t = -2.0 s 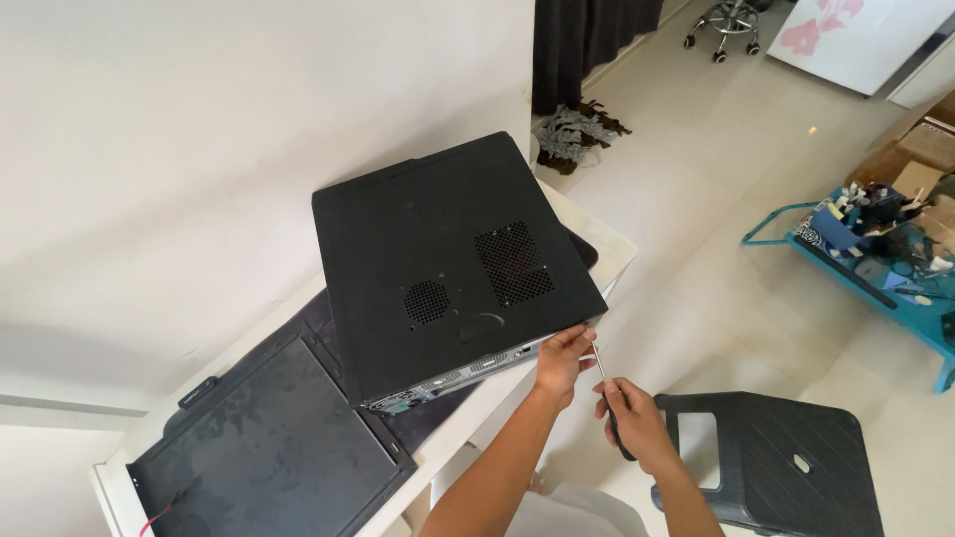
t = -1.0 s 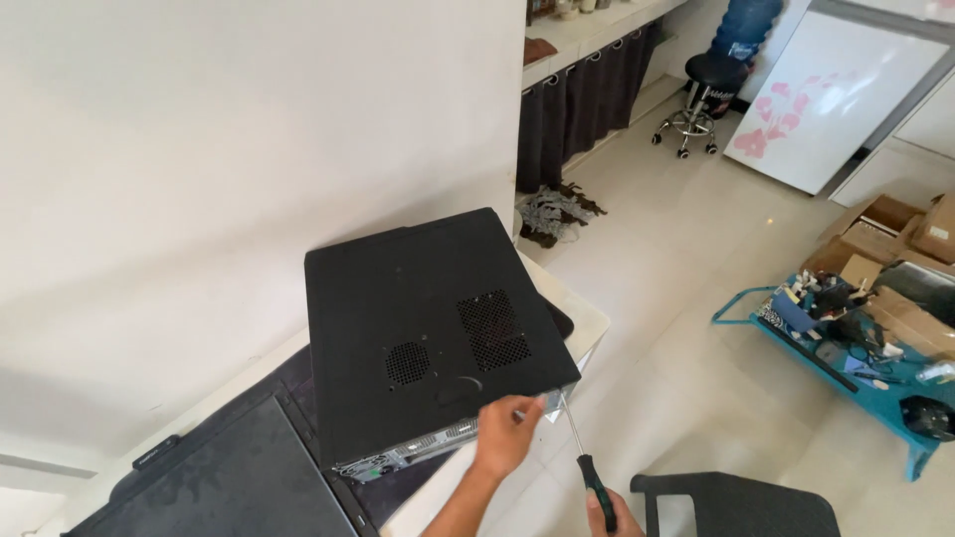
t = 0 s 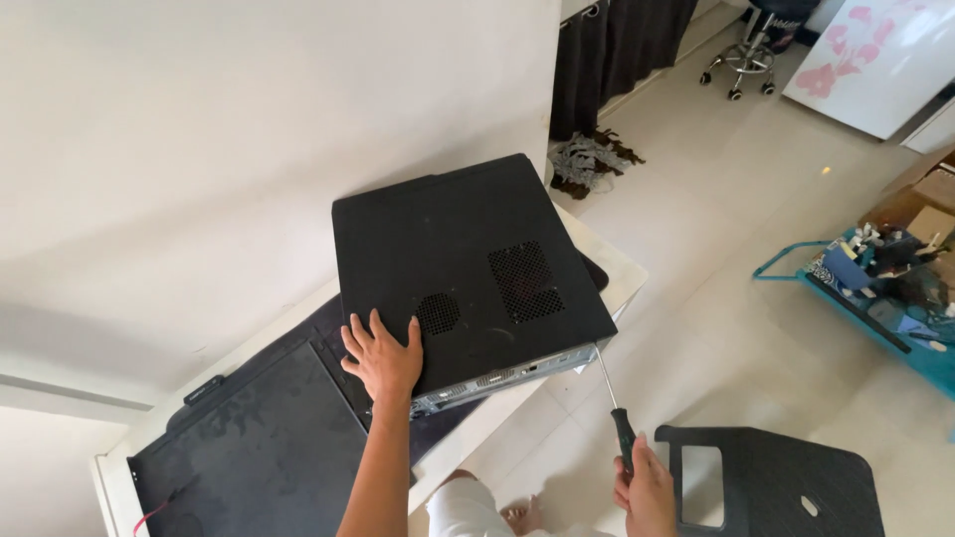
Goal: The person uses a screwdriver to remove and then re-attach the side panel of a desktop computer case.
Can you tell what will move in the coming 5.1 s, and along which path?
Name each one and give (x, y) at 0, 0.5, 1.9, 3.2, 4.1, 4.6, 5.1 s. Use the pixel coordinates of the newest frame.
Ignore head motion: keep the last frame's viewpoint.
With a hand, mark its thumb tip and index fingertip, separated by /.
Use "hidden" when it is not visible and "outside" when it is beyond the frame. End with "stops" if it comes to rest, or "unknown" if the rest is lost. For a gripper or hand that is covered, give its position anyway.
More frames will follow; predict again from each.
right hand: (642, 436)/(614, 443) (622, 441)/(615, 446) (624, 446)/(624, 450) (641, 434)/(614, 442) (643, 432)/(615, 444) (640, 440)/(645, 440) (660, 424)/(626, 450)

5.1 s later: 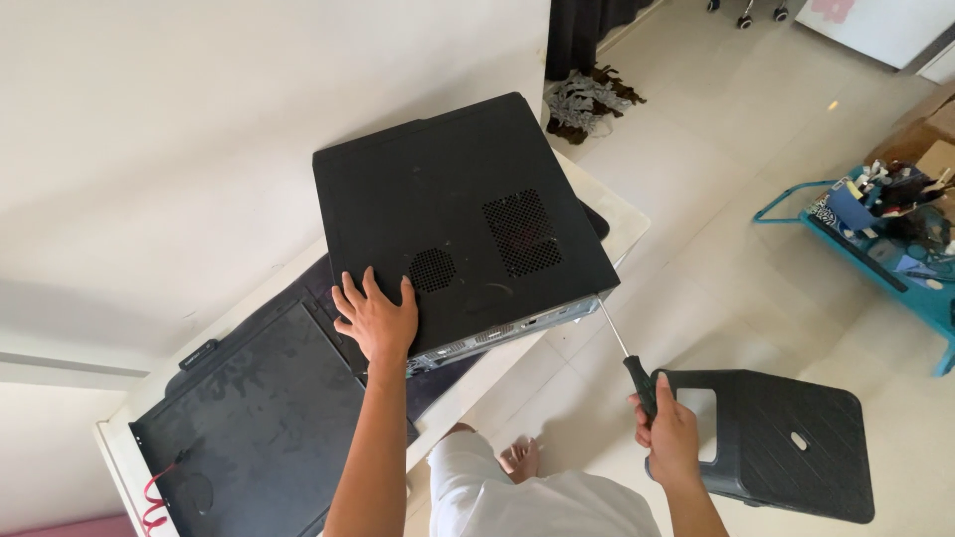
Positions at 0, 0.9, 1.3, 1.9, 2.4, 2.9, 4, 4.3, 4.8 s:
black desktop computer case: (460, 228) (460, 228) (460, 228) (460, 228) (460, 228) (469, 222) (555, 162) (553, 147) (541, 133)
black and green handled screwdriver: (631, 361) (629, 361) (620, 366) (452, 450) (343, 445) (314, 447) (305, 446) stops
left hand: (405, 280)/(368, 271) (404, 280)/(367, 271) (396, 280)/(364, 271) (463, 463)/(474, 468) (333, 461)/(325, 456) (318, 464)/(296, 466) (451, 297)/(499, 286) (482, 280)/(508, 276) (476, 311)/(481, 310)
right hand: (664, 375)/(629, 401) (645, 385)/(645, 392) (646, 379)/(614, 401) (460, 463)/(473, 487) (480, 439)/(479, 434) (617, 274)/(624, 321) (579, 192)/(578, 203) (617, 171)/(616, 184) unknown

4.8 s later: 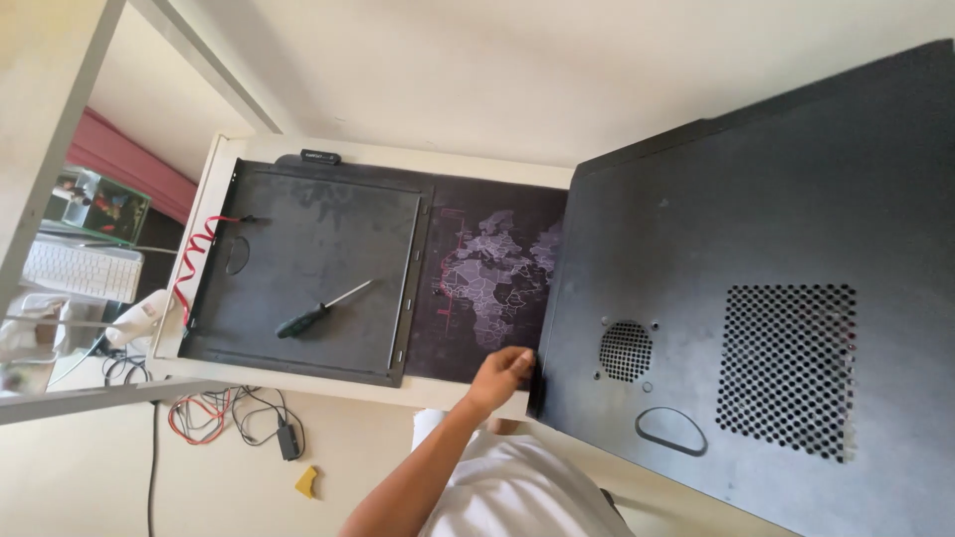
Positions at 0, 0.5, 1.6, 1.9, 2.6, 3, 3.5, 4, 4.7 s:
black desktop computer case: (754, 291) hidden (464, 259) (471, 265) (618, 297) stops
black and green handled screwdriver: (321, 310) (321, 310) (321, 310) (321, 310) (321, 310) (321, 310) (321, 310) (328, 311) (353, 321)
left hand: (530, 355)/(535, 354) (462, 312)/(473, 303) (305, 243)/(306, 244) (306, 255)/(317, 266) (471, 295)/(464, 295) (472, 287)/(484, 296) (471, 286)/(491, 291) (360, 321)/(344, 306) (347, 341)/(343, 329)

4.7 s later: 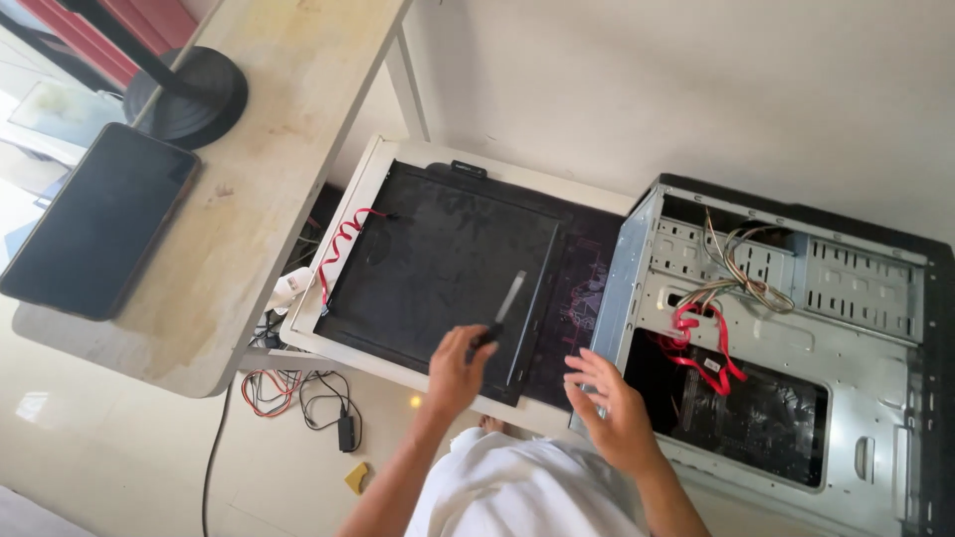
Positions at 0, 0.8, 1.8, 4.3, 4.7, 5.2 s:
black and green handled screwdriver: (492, 328) (581, 436) (537, 426) outside outside outside
plain black case side panel: (443, 279) (443, 279) (439, 278) (596, 221) (756, 346) (747, 384)
left hand: (491, 348)/(485, 335) (498, 417)/(492, 389) (502, 399)/(507, 398) (503, 337)/(458, 389) (660, 287)/(647, 267) (665, 274)/(625, 247)
right hand: (573, 393)/(579, 359) (578, 411)/(555, 429) (530, 404)/(518, 426) outside outside outside

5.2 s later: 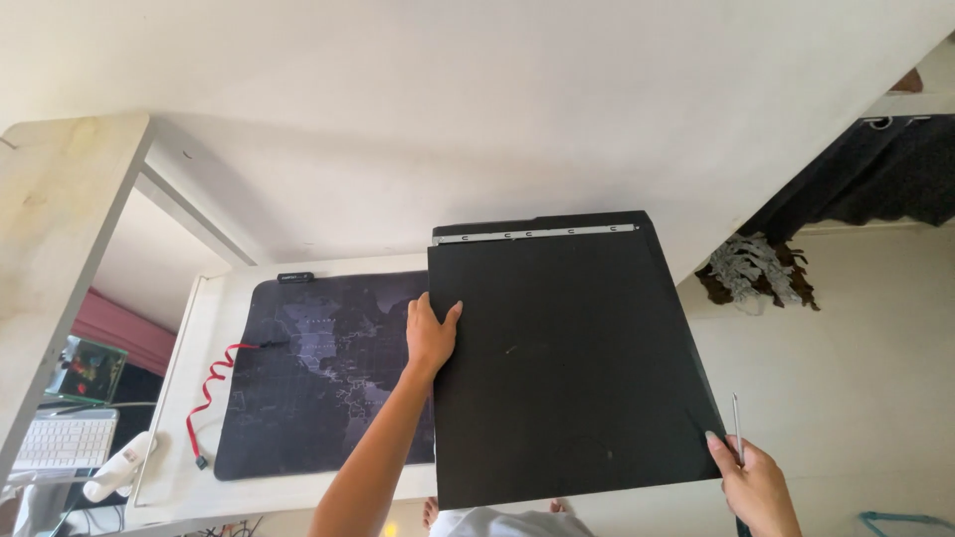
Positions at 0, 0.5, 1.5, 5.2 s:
black and green handled screwdriver: (739, 455) (731, 439) (766, 453) hidden
plain black case side panel: (563, 365) (557, 356) (563, 360) (554, 348)
left hand: (456, 303)/(426, 294) (457, 295)/(427, 284) (464, 295)/(430, 279) (617, 221)/(578, 220)
right hand: (712, 433)/(723, 444) (700, 422)/(719, 439) (728, 440)/(733, 479) unknown

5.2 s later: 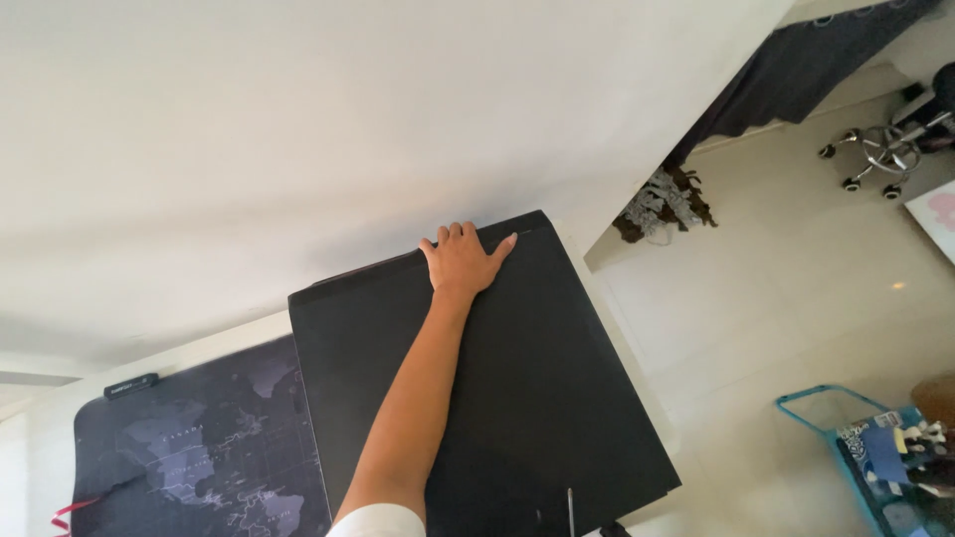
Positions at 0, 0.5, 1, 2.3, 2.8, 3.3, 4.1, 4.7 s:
black desktop computer case: (477, 391) (476, 389) (449, 388) (482, 388) stops
black and green handled screwdriver: hidden hidden (658, 522) outside outside outside outside outside
plain black case side panel: (477, 395) (477, 397) (453, 396) (478, 402) stops
left hand: (514, 238)/(472, 239) (506, 226)/(471, 234) (570, 213)/(530, 213) (244, 531)/(242, 530) (316, 475)/(313, 478) outside outside outside

